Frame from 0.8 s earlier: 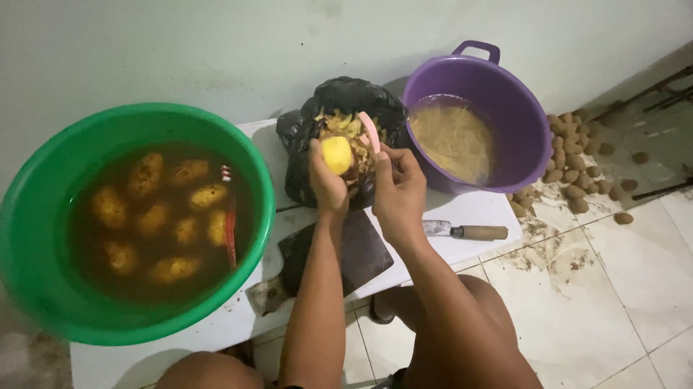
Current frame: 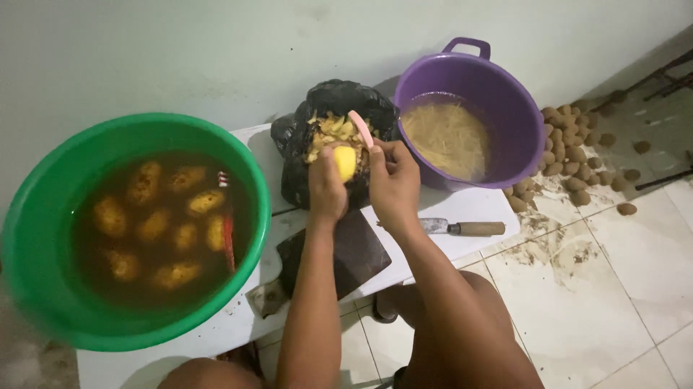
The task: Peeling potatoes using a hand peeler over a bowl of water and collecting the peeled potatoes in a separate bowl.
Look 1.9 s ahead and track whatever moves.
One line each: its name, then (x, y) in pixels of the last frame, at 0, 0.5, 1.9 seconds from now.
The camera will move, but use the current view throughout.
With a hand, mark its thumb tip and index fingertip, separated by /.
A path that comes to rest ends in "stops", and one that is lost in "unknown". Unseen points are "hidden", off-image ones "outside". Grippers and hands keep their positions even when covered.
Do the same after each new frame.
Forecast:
peeled yellow potato: (343, 163) (309, 158) (292, 171)
pink hand peeler: (363, 132) (368, 144) (356, 241)
left hand: (325, 152)/(352, 148) (286, 144)/(318, 133) (297, 189)/(275, 147)
right hand: (377, 150)/(369, 152) (376, 158)/(365, 166) (374, 244)/(366, 236)

